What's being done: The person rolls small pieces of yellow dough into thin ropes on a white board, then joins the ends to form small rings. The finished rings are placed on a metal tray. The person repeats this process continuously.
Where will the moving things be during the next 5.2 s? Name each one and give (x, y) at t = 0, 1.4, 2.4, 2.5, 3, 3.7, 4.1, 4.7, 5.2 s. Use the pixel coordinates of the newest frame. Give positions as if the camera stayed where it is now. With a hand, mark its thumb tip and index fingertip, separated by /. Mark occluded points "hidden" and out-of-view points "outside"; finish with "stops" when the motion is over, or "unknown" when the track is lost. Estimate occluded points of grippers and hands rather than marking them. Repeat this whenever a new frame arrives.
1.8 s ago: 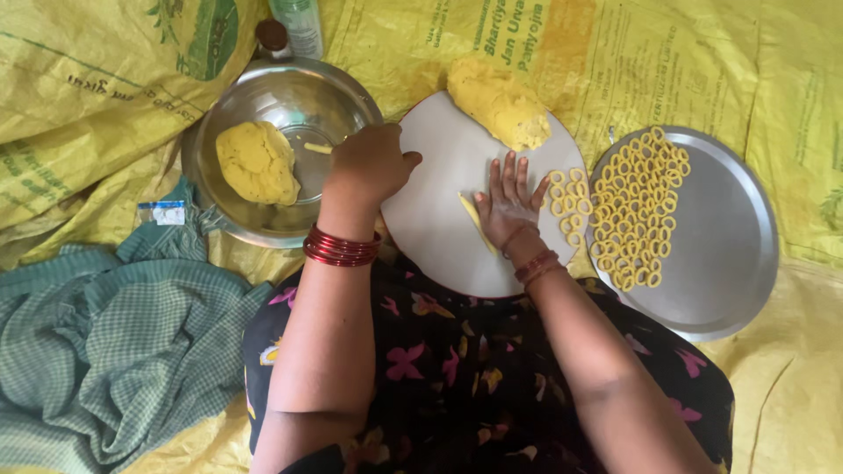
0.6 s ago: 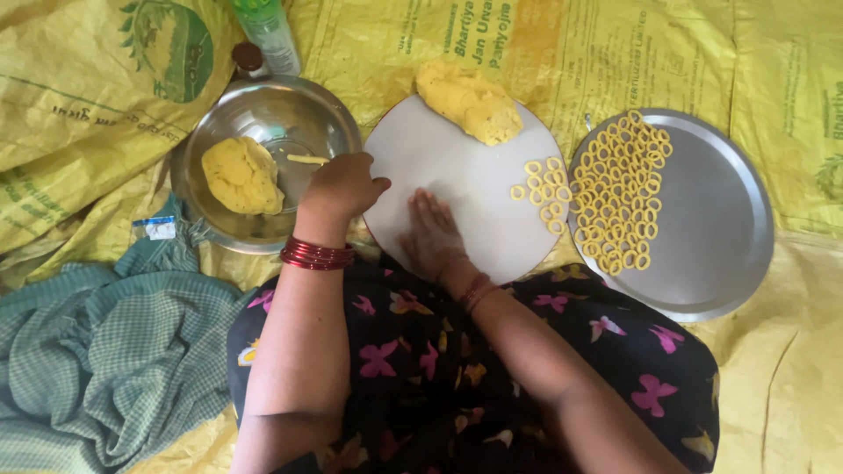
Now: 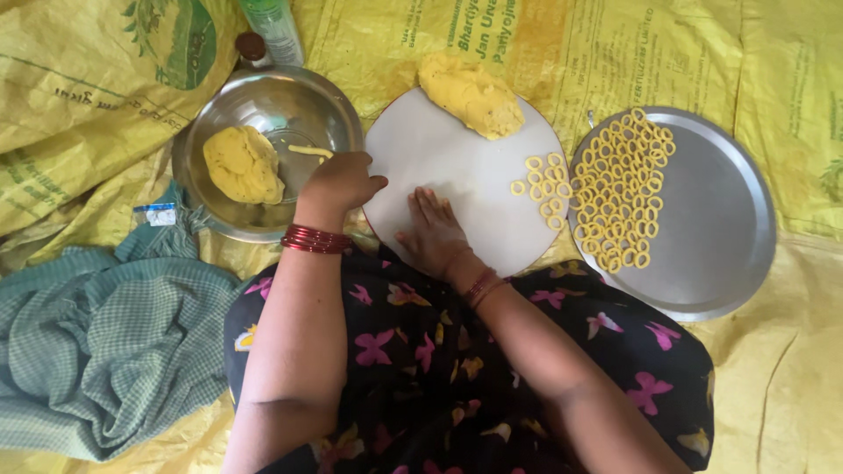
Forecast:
thin yellow dough rope: hidden (442, 214) (429, 223) (443, 218) (451, 169) (427, 224) (436, 207) (438, 195) hidden
short yellow dough strip: hidden hidden hidden hidden hidden hidden (424, 189) (383, 136) (377, 134)
left hand: (384, 184)/(367, 165) (389, 180)/(373, 167) (399, 171)/(380, 159) (399, 171)/(382, 158) (399, 173)/(380, 159) (403, 183)/(388, 168) (424, 201)/(419, 204) (398, 138)/(384, 138) (393, 135)/(378, 132)
right hand: (401, 237)/(416, 197) (478, 174)/(493, 158) (432, 238)/(434, 196) (428, 254)/(429, 211) (394, 155)/(403, 116) (445, 234)/(445, 210) (438, 196)/(434, 194) (464, 145)/(486, 118) (375, 206)/(389, 166)

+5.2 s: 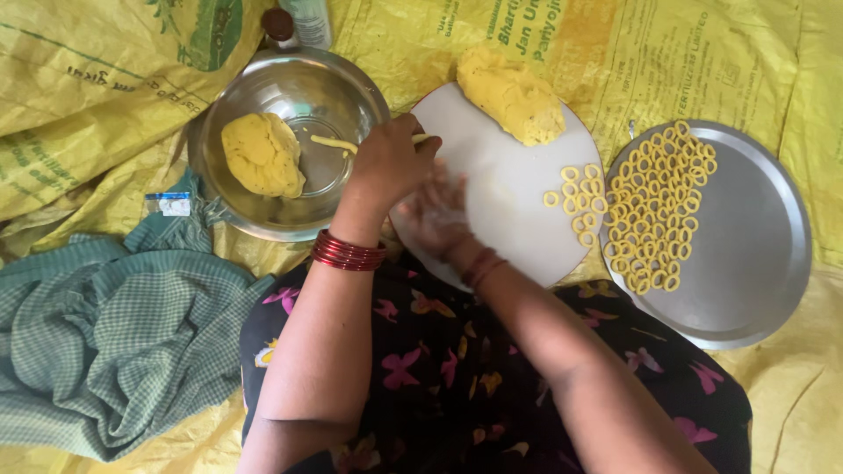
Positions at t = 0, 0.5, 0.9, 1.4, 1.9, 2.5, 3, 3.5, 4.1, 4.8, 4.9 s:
thin yellow dough rope: hidden hidden hidden (471, 195) (467, 208) (459, 221) (462, 196) (469, 208) (478, 223) (501, 183) (499, 190)
right hand: (402, 208)/(419, 167) (434, 200)/(448, 161) (469, 186)/(481, 148) (477, 209)/(482, 204) (468, 153)/(490, 114) (444, 209)/(461, 164) (438, 199)/(456, 154) (440, 192)/(456, 151) (455, 251)/(453, 211) (438, 175)/(457, 130) (433, 188)/(456, 144)

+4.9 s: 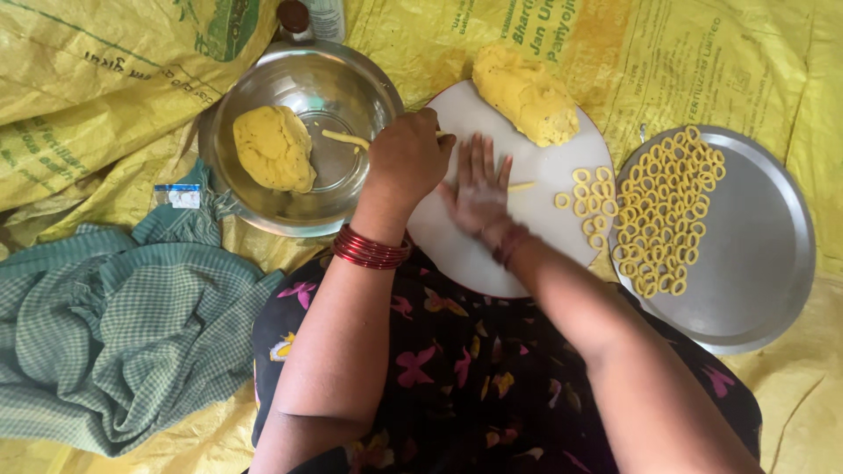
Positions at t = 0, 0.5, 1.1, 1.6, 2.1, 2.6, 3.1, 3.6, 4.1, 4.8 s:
thin yellow dough rope: (508, 188) (485, 224) (469, 178) (478, 216) (469, 172) (473, 214) (470, 195) (472, 206) (475, 201) (469, 180)
right hand: (439, 185)/(464, 142) (473, 279)/(489, 234) (463, 178)/(491, 140) (476, 275)/(495, 229) (461, 182)/(491, 143) (477, 264)/(499, 220) (477, 230)/(495, 186) (466, 255)/(484, 210) (467, 248)/(483, 201) (458, 204)/(477, 159)

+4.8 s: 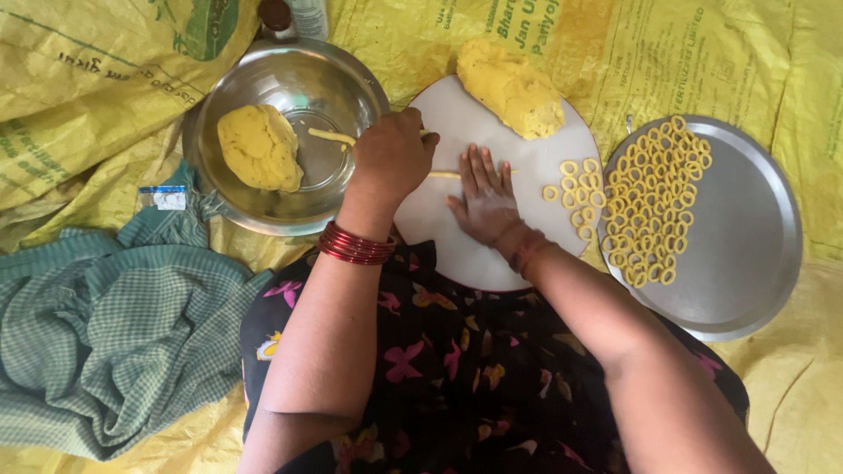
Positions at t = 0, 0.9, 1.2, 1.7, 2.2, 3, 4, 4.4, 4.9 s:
thin yellow dough rope: (458, 175) (477, 170) (466, 197) (477, 175) (469, 191) (462, 173) (462, 189) (463, 186) (463, 199)
left hand: (436, 138)/(414, 131) (433, 134)/(410, 128) (435, 132)/(414, 125) (433, 128)/(411, 119) (430, 123)/(404, 117) (370, 120)/(339, 107) (389, 126)/(358, 113) (391, 129)/(361, 116) (393, 132)/(362, 119)
right hand: (448, 200)/(466, 154) (423, 187)/(441, 143) (442, 247)/(445, 203) (418, 209)/(422, 170) (437, 250)/(434, 209) (425, 203)/(440, 157) (450, 234)/(473, 192) (473, 208)/(504, 172) (478, 251)/(499, 210)

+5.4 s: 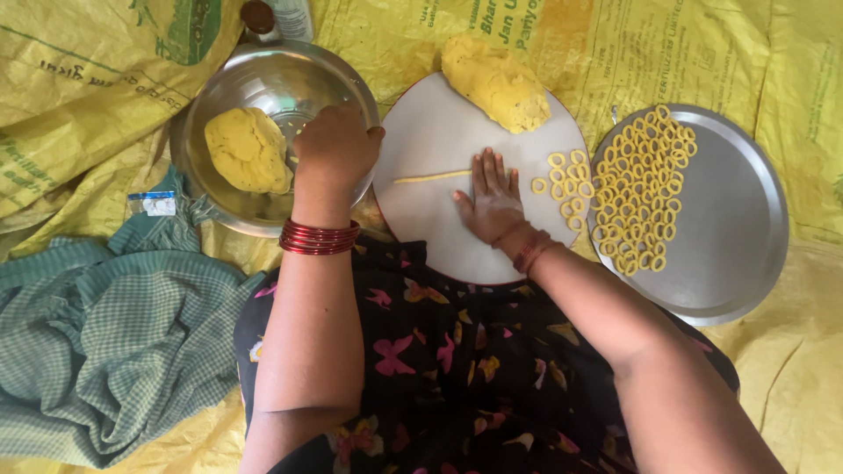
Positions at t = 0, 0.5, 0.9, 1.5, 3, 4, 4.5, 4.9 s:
thin yellow dough rope: (450, 174) (458, 196) (447, 173) (452, 189) (451, 192) (451, 186) (454, 158) (454, 191)
right hand: (456, 193)/(479, 155) (452, 255)/(467, 210) (436, 194)/(454, 152) (433, 233)/(450, 186) (432, 243)/(435, 200) (417, 243)/(414, 204) (382, 182)/(388, 143) (416, 253)/(416, 210)

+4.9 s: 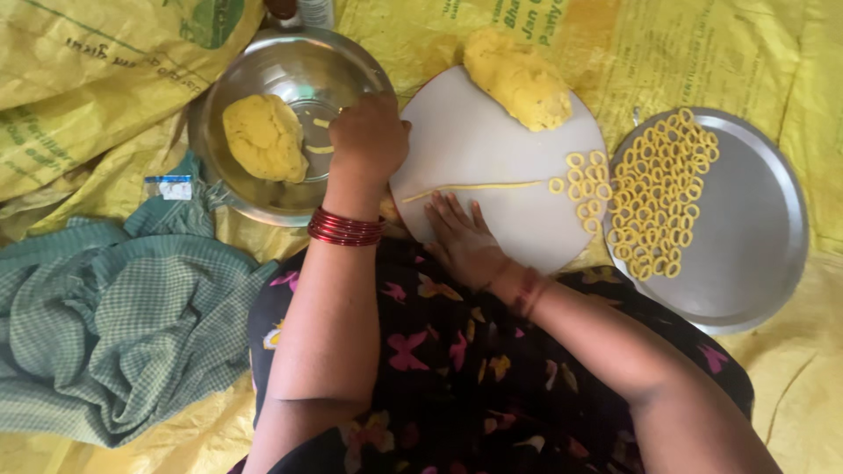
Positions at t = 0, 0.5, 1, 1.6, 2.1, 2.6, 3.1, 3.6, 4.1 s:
thin yellow dough rope: (472, 187) (484, 191) (506, 208) (535, 243) (520, 245) stops
small yellow dough ring piece: hidden hidden hidden (452, 203) (476, 186) (492, 191) stops
left hand: (408, 124)/(386, 110) (433, 192)/(422, 181) (448, 197)/(438, 194) (459, 188)/(450, 194) (475, 161)/(475, 166) (484, 189)/(483, 194) (481, 186)/(478, 191) (484, 185)/(482, 188) (488, 187)/(484, 189)
right hand: (428, 248)/(430, 204) (498, 249)/(506, 220) (489, 219)/(495, 182) (481, 212)/(475, 206) (495, 196)/(474, 190) (506, 189)/(516, 160) (504, 196)/(512, 171) (519, 203)/(522, 166) (505, 201)/(498, 177)

